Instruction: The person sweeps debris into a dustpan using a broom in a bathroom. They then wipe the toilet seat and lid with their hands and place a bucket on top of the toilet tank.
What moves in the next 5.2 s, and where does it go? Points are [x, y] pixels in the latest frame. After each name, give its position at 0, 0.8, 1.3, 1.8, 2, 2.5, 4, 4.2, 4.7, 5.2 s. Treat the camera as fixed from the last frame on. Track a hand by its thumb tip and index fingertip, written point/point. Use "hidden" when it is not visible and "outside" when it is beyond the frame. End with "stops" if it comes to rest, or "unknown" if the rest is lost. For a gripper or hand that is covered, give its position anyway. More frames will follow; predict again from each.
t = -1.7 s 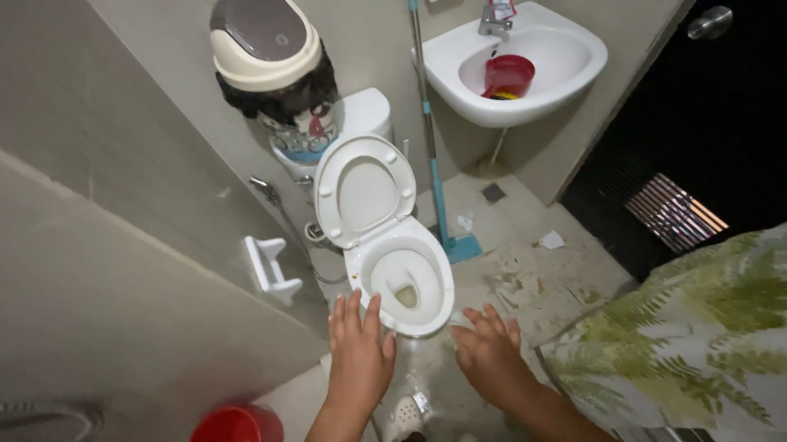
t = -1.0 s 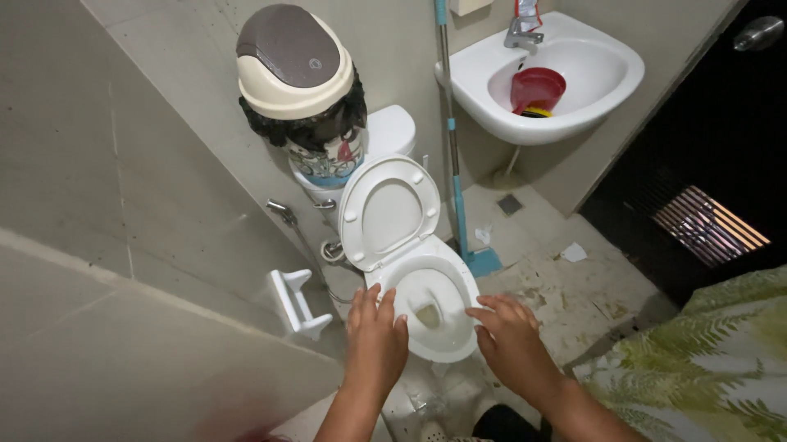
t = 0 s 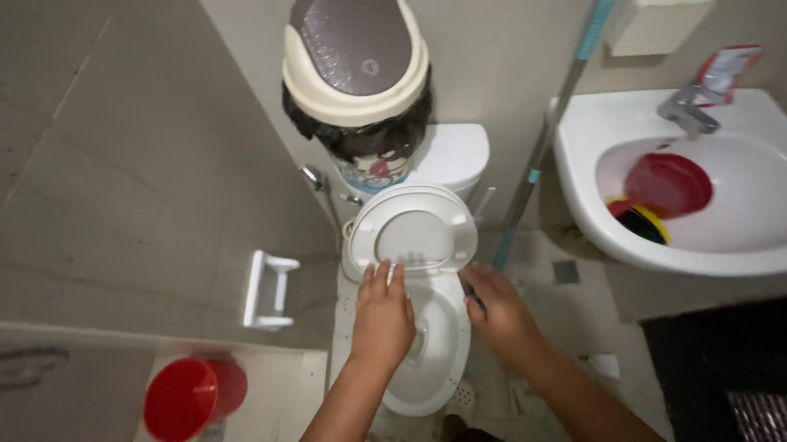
white toilet seat: [412, 236] [412, 236] [412, 236] [412, 236] [387, 224] [395, 241] [404, 326] [404, 331] [405, 339] [407, 342]
left hand: [404, 298]/[395, 264] [402, 300]/[385, 260] [407, 251]/[393, 219] [410, 227]/[392, 202] [409, 231]/[389, 207] [397, 250]/[382, 222] [429, 432]/[392, 418] [449, 438]/[407, 427] [462, 440]/[424, 441] [469, 436]/[437, 433]
right hand: [468, 301]/[464, 272] [452, 286]/[448, 262] [440, 247]/[430, 220] [422, 204]/[407, 185] [416, 200]/[399, 180] [416, 219]/[406, 216] [431, 388]/[425, 389] [430, 398]/[425, 400] [453, 399]/[439, 405] [467, 402]/[448, 409]

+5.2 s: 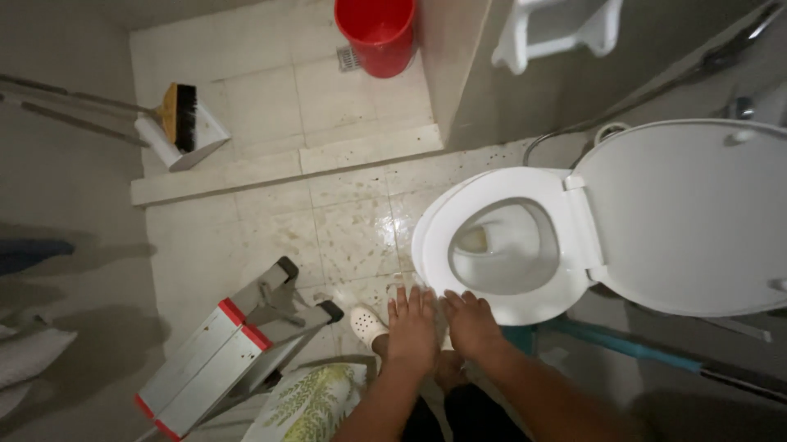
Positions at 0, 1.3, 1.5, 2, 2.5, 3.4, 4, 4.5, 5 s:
white toilet lid: [689, 219] [689, 219] [689, 219] [689, 219] [689, 219] [644, 218] [575, 248] [533, 245] [523, 245]
left hand: [429, 328]/[424, 291] [428, 316]/[433, 276] [455, 309]/[461, 268] [586, 311]/[613, 268] [692, 308]/[730, 267] [713, 285]/[760, 249] [519, 298]/[522, 249] [449, 311]/[443, 263] [443, 327]/[440, 289]
right hand: [458, 323]/[445, 300] [472, 311]/[470, 302] [490, 304]/[495, 299] [625, 312]/[633, 291] [778, 295]/outside [739, 287]/[737, 283] [570, 313]/[582, 303] [494, 325]/[483, 310] [485, 331]/[474, 309]

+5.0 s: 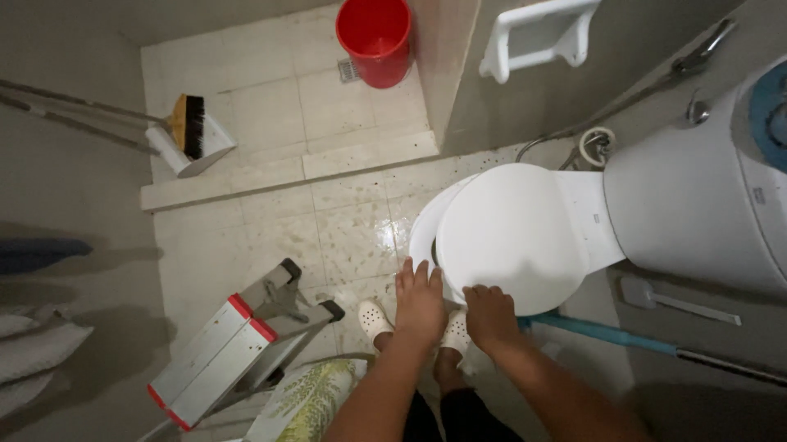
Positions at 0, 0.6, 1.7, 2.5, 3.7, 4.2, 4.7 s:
swing-lid trash bin with black liner: [771, 117] [771, 117] [771, 117] [771, 117] outside outside outside
left hand: [437, 302]/[435, 268] [435, 290]/[430, 259] [466, 279]/[467, 238] [750, 280]/outside outside outside outside
right hand: [475, 309]/[466, 290] [461, 313]/[449, 292] [488, 283]/[493, 250] [763, 291]/outside outside outside outside

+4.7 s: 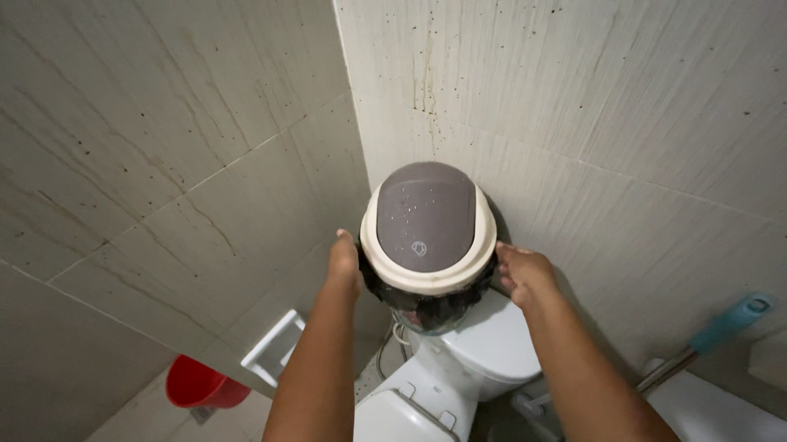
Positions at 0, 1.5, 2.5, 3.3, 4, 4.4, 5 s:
swing-lid trash bin with black liner: [428, 246] [355, 440] outside outside stops
left hand: [340, 232]/[351, 247] outside outside outside outside outside outside
right hand: [498, 246]/[498, 249] [419, 420]/[418, 420] outside [408, 421]/[401, 408] outside outside outside

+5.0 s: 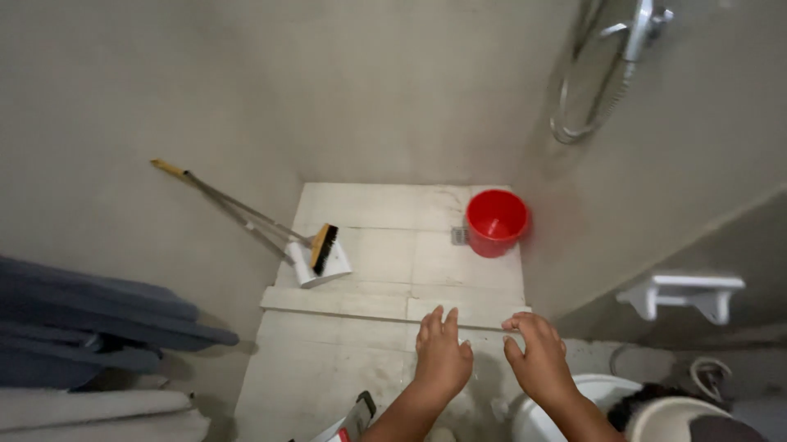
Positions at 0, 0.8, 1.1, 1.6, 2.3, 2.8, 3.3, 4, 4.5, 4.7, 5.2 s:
yellow broom with metal handle: [246, 209] [246, 209] [246, 209] [246, 209] [246, 209] [246, 209] [246, 209] [246, 209] [259, 211] [261, 217] [301, 223]
white long-handled dustpan: [318, 262] [318, 262] [318, 262] [318, 262] [318, 262] [318, 262] [318, 262] [318, 262] [326, 269] stops
left hand: [466, 345]/[451, 309] [370, 280]/[353, 255] [348, 234]/[330, 213] [307, 202]/[287, 190] [241, 191]/[230, 179] [209, 192]/[196, 188] [204, 186]/[199, 191] [218, 184]/[222, 191] [222, 198]/[227, 198] [223, 218]/[227, 212] [254, 240]/[257, 239]
right hand: [509, 341]/[511, 327] [392, 266]/[389, 255] [362, 222]/[362, 214] [320, 192]/[318, 186] [257, 184]/[259, 179] [247, 185]/[248, 178] [251, 178]/[262, 182] [227, 176]/[230, 169] [199, 191]/[207, 182] [197, 197]/[200, 190] [256, 204]/[258, 207]

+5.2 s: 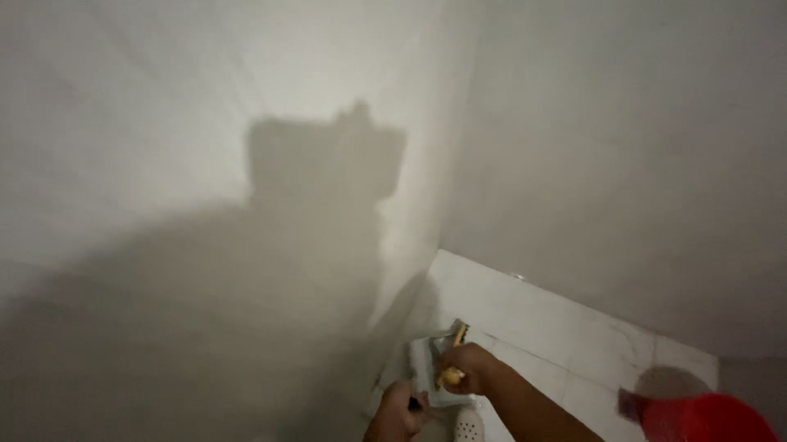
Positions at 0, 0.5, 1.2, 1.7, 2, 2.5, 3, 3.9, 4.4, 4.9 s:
yellow broom with metal handle: [456, 352] [485, 369] outside outside outside outside outside hidden hidden hidden
white long-handled dustpan: [430, 366] [448, 350] [524, 383] outside outside outside outside outside outside outside
left hand: [411, 387]/[416, 387] [439, 361]/[443, 369] [523, 413]/[523, 414] outside outside outside outside outside unknown
right hand: [439, 356]/[437, 356] [479, 385]/[485, 389] outside outside outside outside outside unknown

